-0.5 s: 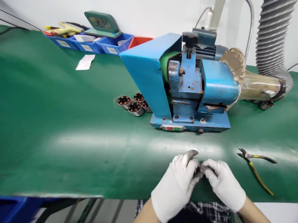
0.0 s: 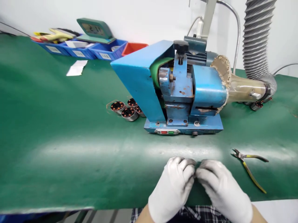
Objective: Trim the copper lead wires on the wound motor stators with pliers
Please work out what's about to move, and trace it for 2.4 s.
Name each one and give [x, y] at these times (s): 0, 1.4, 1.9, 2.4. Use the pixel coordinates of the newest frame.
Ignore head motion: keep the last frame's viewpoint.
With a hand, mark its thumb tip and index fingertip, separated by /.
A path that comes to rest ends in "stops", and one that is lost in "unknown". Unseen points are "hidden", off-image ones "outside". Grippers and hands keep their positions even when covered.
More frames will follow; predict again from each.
copper-wound motor stator: [192, 173] [192, 186] [188, 181] [186, 176]
left hand: [191, 175]/[197, 173] [190, 188]/[195, 170] [197, 199]/[207, 196] [187, 187]/[191, 168]
right hand: [208, 173]/[202, 171] [207, 178]/[201, 182] [204, 174]/[202, 182] unknown

